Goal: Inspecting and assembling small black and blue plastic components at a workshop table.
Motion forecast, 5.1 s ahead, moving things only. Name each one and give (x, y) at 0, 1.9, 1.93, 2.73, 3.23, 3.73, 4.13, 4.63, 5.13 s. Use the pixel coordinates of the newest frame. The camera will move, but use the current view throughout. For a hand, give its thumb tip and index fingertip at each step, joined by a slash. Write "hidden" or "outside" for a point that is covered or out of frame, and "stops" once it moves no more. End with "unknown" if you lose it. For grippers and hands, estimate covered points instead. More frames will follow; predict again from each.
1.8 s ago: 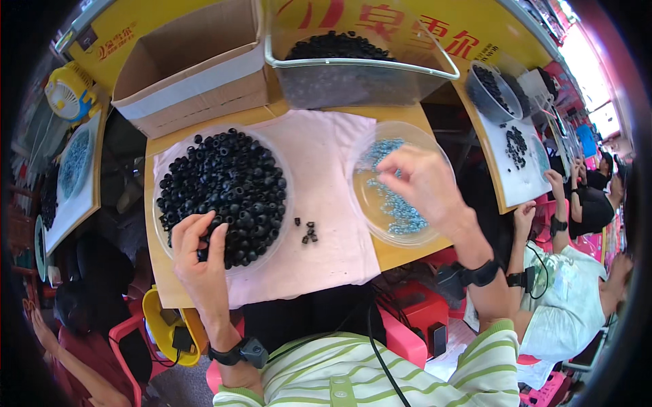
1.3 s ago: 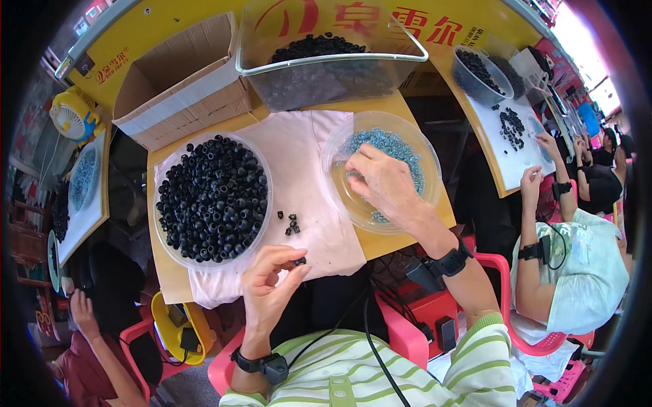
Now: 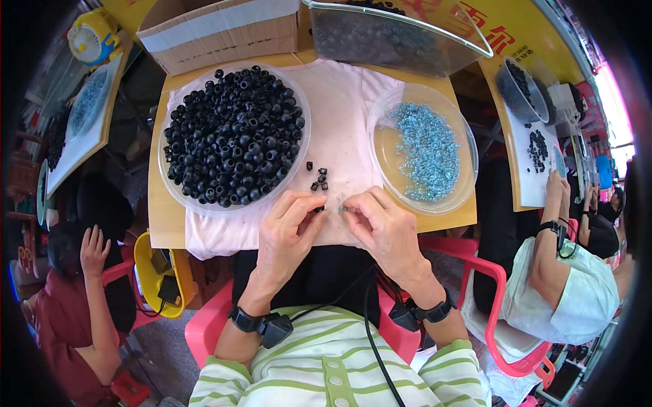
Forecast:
round black hollow bead: (318, 210) hidden hidden (332, 234) (343, 244) (346, 250) (346, 255) (351, 259) (332, 242)
tiny bluish metal spring: (342, 208) (360, 224) (362, 224) (362, 235) (366, 241) (369, 248) (365, 253) (360, 260) hidden
left hand: (322, 215)/(322, 200) (321, 218)/(325, 207) (322, 219)/(326, 206) (325, 242)/(327, 225) (336, 251)/(339, 235) (342, 258)/(344, 241) (343, 265)/(346, 248) (345, 268)/(350, 248) (332, 266)/(339, 250)
right hand: (353, 213)/(353, 206) (364, 228)/(367, 222) (365, 227)/(368, 222) (370, 239)/(373, 229) (530, 185)/(533, 169) (388, 242)/(392, 234) (469, 223)/(481, 206) (364, 265)/(367, 253) (353, 272)/(343, 253)

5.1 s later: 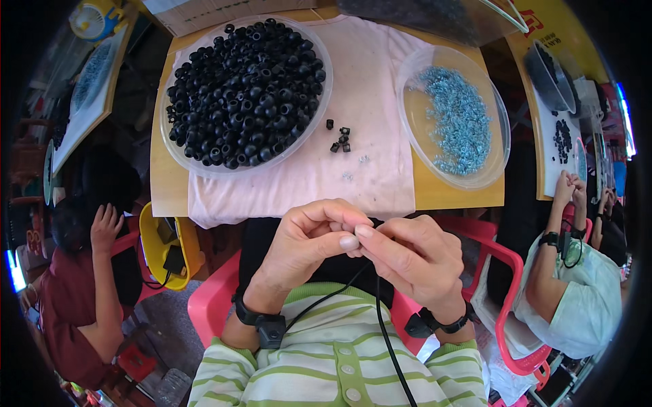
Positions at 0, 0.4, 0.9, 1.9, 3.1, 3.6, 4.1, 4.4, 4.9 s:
round black hollow bead: (352, 213) (336, 198) (343, 201) (322, 180) (375, 307) (382, 276) (400, 248) (419, 210) hidden
small black plastic plunger: (344, 130) (344, 130) (343, 128) (382, 184) (403, 347) (396, 293) hidden hidden hidden
left hand: (352, 240)/(361, 222) (332, 203)/(332, 190) (333, 205)/(337, 193) (316, 183)/(323, 170) (363, 317)/(366, 298) (371, 287)/(376, 268) (385, 259)/(393, 240) (405, 222)/(414, 207) (272, 124)/(262, 99)
right hand: (373, 248)/(366, 226) (376, 169)/(377, 153) (361, 138)/(357, 128) (382, 195)/(387, 186) (411, 328)/(420, 316) (399, 285)/(407, 275) (405, 253)/(417, 236) (422, 223)/(434, 200) outside

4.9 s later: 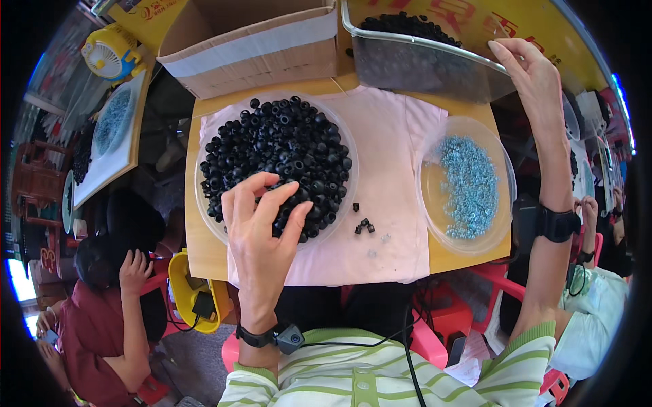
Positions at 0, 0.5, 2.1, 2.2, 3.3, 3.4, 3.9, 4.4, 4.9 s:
round black hollow bead: hidden (289, 203) (352, 255) (352, 255) (348, 269) (362, 273) (384, 285) (379, 275) (331, 261)
tiny bluish metal spring: (372, 254) (372, 254) (372, 254) (372, 254) hidden hidden (401, 299) hidden hidden
left hand: (301, 208)/(291, 188) (288, 214)/(280, 199) (350, 263)/(350, 247) (349, 263)/(348, 248) (343, 275)/(343, 261) (354, 279)/(356, 264) (378, 293)/(381, 276) (371, 282)/(375, 270) (330, 263)/(328, 252)
right hand: (497, 45)/(502, 42) (507, 248)/(515, 225) (389, 260)/(394, 252) (394, 256)/(399, 249) (517, 216)/(526, 208) (482, 247)/(492, 237) (402, 295)/(405, 290) (394, 291)/(395, 277) (584, 237)/(609, 214)

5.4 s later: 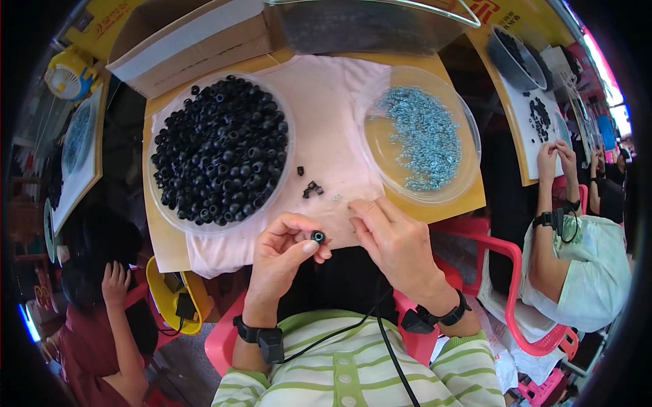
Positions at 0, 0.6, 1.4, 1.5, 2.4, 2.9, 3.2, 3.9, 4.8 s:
round black hollow bead: (318, 237) (323, 248) (349, 265) (353, 261) (376, 268) (408, 60) hidden hidden hidden
round black hollow bead: hidden hidden hidden hidden hidden hidden hidden (277, 226) (340, 244)
small black plastic plunger: (350, 229) (341, 255) (356, 267) (359, 261) hidden hidden hidden hidden hidden
tiny bluish metal spring: (337, 197) (337, 197) (337, 197) (337, 197) (337, 197) (337, 197) (337, 197) hidden (347, 247)
left hand: (314, 242)/(314, 227) (317, 257)/(318, 241) (338, 272)/(343, 261) (340, 266)/(345, 258) (363, 265)/(367, 258) (272, 221)/(279, 200) (244, 200)/(230, 179) (279, 237)/(271, 217) (340, 256)/(337, 231)
right hand: (356, 224)/(356, 213) (353, 255)/(350, 243) (361, 268)/(359, 257) (362, 269)/(364, 254) (376, 272)/(382, 262) (413, 77)/(417, 58) outside (348, 205)/(346, 195) (358, 247)/(359, 238)

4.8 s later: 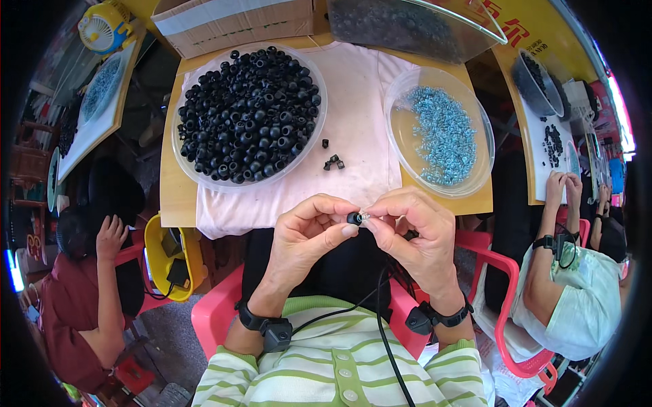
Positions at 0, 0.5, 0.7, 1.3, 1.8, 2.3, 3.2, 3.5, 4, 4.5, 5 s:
round black hollow bead: (354, 219) (348, 211) (340, 203) (342, 208) (342, 202) (364, 216) (369, 216) (373, 231) (410, 127) hidden hidden
small black plastic plunger: (325, 143) (325, 143) (325, 143) (338, 165) (352, 187) (372, 213) hidden hidden hidden hidden hidden
left hand: (351, 231)/(352, 206) (344, 223)/(347, 203) (337, 211)/(338, 192) (338, 216)/(339, 202) (336, 210)/(337, 193) (357, 227)/(360, 209) (359, 224)/(365, 214) (359, 237)/(366, 225) (335, 192)/(344, 174) (288, 141)/(293, 112) (262, 142)/(268, 125)
right hand: (372, 223)/(375, 213) (363, 224)/(359, 203) (358, 219)/(350, 192) (334, 151)/(337, 148) (362, 192)/(364, 181) (377, 217)/(383, 205) (382, 230)/(385, 212) (380, 239)/(381, 225) (417, 144)/(421, 119) (463, 15)/(464, 7) (417, 161)/(420, 156)

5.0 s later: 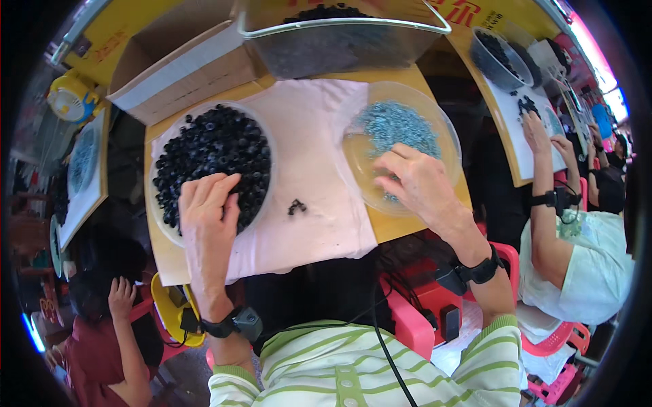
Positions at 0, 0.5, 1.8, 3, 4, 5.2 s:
round black hollow bead: hidden hidden (315, 244) (300, 246) (302, 245) (334, 238)
small black plastic plunger: hidden hidden hidden (309, 203) (327, 214) (354, 220)
left hand: (233, 197)/(235, 181) (238, 192)/(234, 180) (302, 247)/(312, 233) (291, 250)/(295, 238) (295, 250)/(298, 236) (329, 243)/(330, 229)
right hand: (385, 180)/(388, 175) (397, 177)/(398, 170) (341, 257)/(340, 248) (313, 211)/(312, 203) (331, 221)/(334, 213) (358, 229)/(357, 221)

